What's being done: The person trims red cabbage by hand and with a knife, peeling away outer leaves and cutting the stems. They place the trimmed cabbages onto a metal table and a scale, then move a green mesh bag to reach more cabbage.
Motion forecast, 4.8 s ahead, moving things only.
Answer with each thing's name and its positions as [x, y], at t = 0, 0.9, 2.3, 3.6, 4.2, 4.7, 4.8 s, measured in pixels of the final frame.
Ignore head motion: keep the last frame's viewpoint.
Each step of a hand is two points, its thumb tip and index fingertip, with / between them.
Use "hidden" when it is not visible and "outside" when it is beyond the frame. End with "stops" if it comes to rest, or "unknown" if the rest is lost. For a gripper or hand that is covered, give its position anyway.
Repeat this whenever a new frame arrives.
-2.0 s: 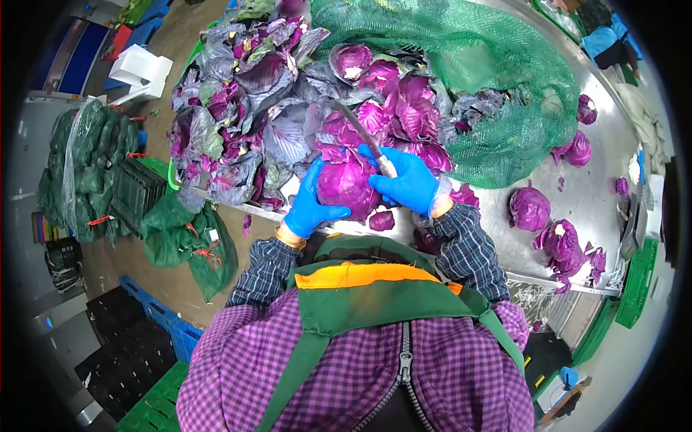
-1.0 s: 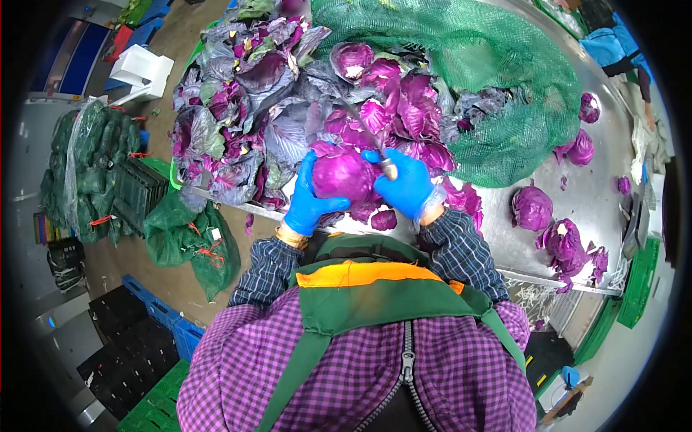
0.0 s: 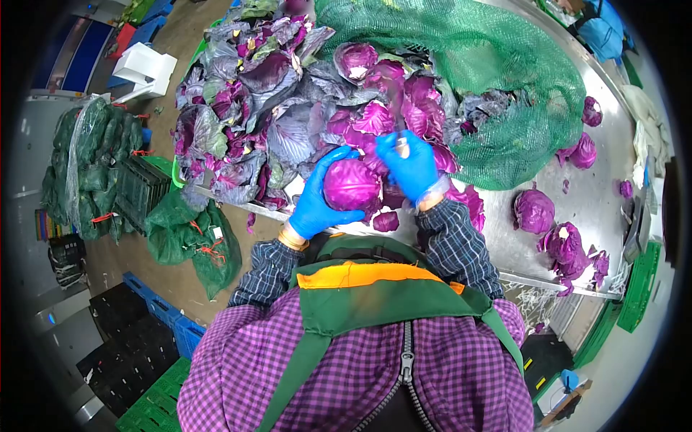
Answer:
curved knife: [399, 121] [437, 160] hidden [523, 98] [403, 118] [416, 93] [425, 88]
small red cabbage: [351, 186] [385, 169] [602, 217] stops
large red cabbage: hidden hidden [400, 50] [424, 54] [367, 134] [390, 130] [391, 138]
left hand: [365, 218]/[349, 150] [378, 184]/[379, 149] [391, 9]/outside [404, 10]/[437, 29] [349, 157]/[330, 128] [398, 149]/[384, 110] [398, 158]/[386, 117]
right hand: [377, 153]/[379, 143] [417, 198]/[414, 167] [598, 187]/[600, 182] [507, 119]/[525, 82] [378, 158]/[393, 123] [405, 116]/[421, 107] [413, 113]/[426, 107]

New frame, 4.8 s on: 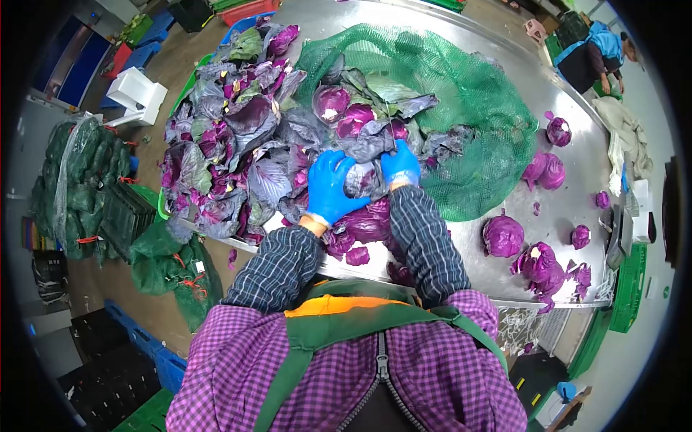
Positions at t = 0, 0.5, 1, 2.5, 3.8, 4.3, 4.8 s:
curved knife: [391, 130] hidden hidden [338, 185] [338, 188] [331, 194] [325, 201]
large red cabbage: [358, 178] [299, 211] [335, 196] [291, 217] [319, 210] [349, 216] [321, 207]
left hand: [365, 196]/[352, 159] [298, 220]/[278, 191] [339, 220]/[329, 177] [287, 227]/[268, 214] [308, 213]/[306, 195] [313, 234]/[309, 189] [327, 219]/[305, 176]
right hand: [380, 153]/[392, 147] [356, 152]/[361, 135] [343, 164]/[348, 154] [345, 200]/[351, 194] [347, 216]/[350, 180] [379, 189]/[377, 180] [354, 218]/[344, 177]

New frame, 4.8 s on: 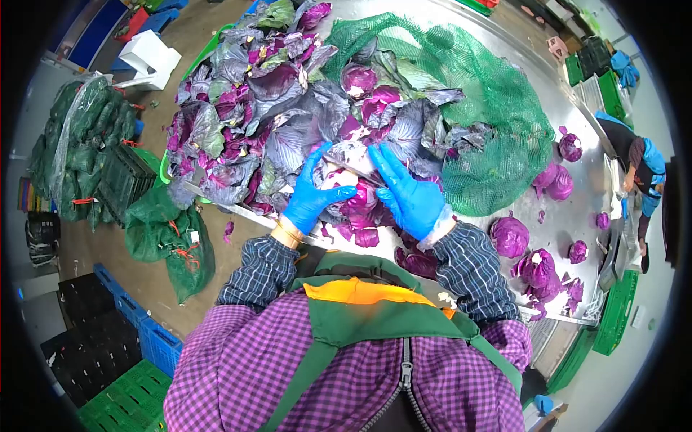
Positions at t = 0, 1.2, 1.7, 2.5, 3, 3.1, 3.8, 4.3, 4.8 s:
curved knife: [355, 172] [376, 208] [419, 165] [418, 162] [402, 164] [396, 163] [400, 155] [391, 170] [419, 159]
large red cabbage: [348, 178] [353, 190] [364, 211] [357, 187] [356, 185] [353, 190] [345, 196] [359, 206] [340, 211]
left hand: [352, 192]/[331, 147] [357, 207]/[338, 166] [354, 224]/[333, 170] [354, 210]/[320, 153] [321, 186]/[330, 161] [335, 199]/[338, 159] [316, 198]/[331, 173] [336, 220]/[345, 169] [296, 194]/[332, 189]
right hand: [381, 194]/[378, 149] [382, 222]/[391, 186] [420, 180]/[421, 173] [400, 198]/[403, 198] [388, 191]/[389, 174] [376, 190]/[384, 178] [385, 191]/[385, 186] [386, 207]/[388, 206] [401, 190]/[405, 168]

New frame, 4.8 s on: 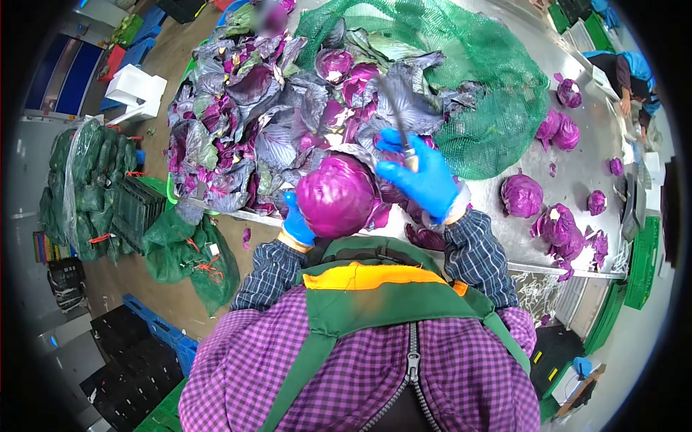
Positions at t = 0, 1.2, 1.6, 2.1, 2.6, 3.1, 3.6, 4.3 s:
curved knife: [400, 127] [433, 127] [403, 157] [425, 142] [492, 156] [550, 215] [601, 204] hidden
large red cabbage: [336, 197] [327, 186] [328, 160] [338, 136] [450, 147] [542, 140] [577, 179] [529, 135]
left hand: [290, 188]/[324, 176] [274, 180]/[312, 163] [287, 160]/[320, 146] [298, 138]/[335, 128] [453, 177]/[433, 118] [529, 114]/[548, 136] [575, 158]/[573, 177] [525, 138]/[519, 127]
right hand: [386, 163]/[389, 140] [408, 155]/[418, 131] [389, 196]/[388, 184] [399, 165]/[406, 139] [478, 162]/[476, 141] [542, 218]/[536, 205] [591, 211]/[592, 200] [596, 179]/[601, 157]

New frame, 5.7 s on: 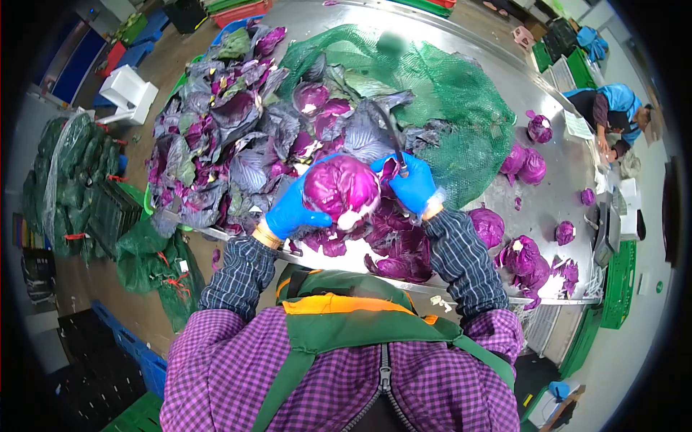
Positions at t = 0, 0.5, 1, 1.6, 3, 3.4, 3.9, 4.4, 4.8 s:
curved knife: [394, 140] [353, 166] [397, 155] [382, 174] [408, 171] [401, 186] [445, 176] [432, 186] [453, 184]
large red cabbage: [341, 190] [334, 201] [349, 185] [361, 204] [359, 187] [358, 189] [356, 172] [352, 156] [396, 172]
left hand: [334, 222]/[333, 161] [318, 234]/[330, 174] [319, 191]/[325, 193] [343, 221]/[354, 176] [369, 221]/[351, 147] unknown
right hand: [385, 169]/[380, 158] [372, 197]/[358, 169] [390, 186]/[394, 159] [397, 209]/[388, 180] [399, 201]/[403, 183] [399, 207]/[402, 190] [425, 186]/[424, 178] [411, 205]/[400, 188] [432, 194]/[432, 165]

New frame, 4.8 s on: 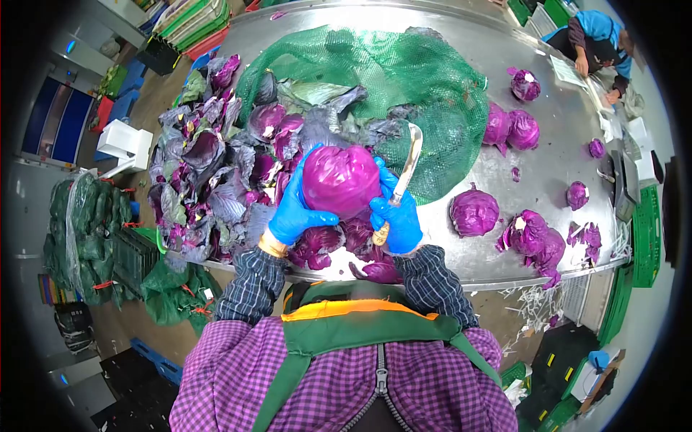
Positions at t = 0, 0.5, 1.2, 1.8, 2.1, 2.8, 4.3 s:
curved knife: [403, 180] [535, 234] [514, 94] outside [492, 26] [478, 124] [296, 178]
large red cabbage: [341, 181] [467, 174] [550, 200] stops
leafy red cabbage: [424, 42] [424, 42] [424, 42] [424, 42] [424, 42] [377, 140] [304, 181]
green mesh bag: [402, 89] [402, 89] [402, 89] [403, 79] [399, 76] [385, 76] [385, 76]
left hand: [339, 225]/[319, 151] [491, 183]/[483, 151] [396, 116]/[392, 109] [324, 67]/[318, 70] [290, 17]/[284, 18] [390, 135]/[381, 107] [300, 193]/[263, 167]
right hand: [375, 199]/[378, 164] [501, 218]/[508, 213] [496, 109]/[503, 95] [467, 19]/[465, 21] [473, 38]/[477, 34] [463, 140]/[479, 125] [319, 193]/[318, 185]

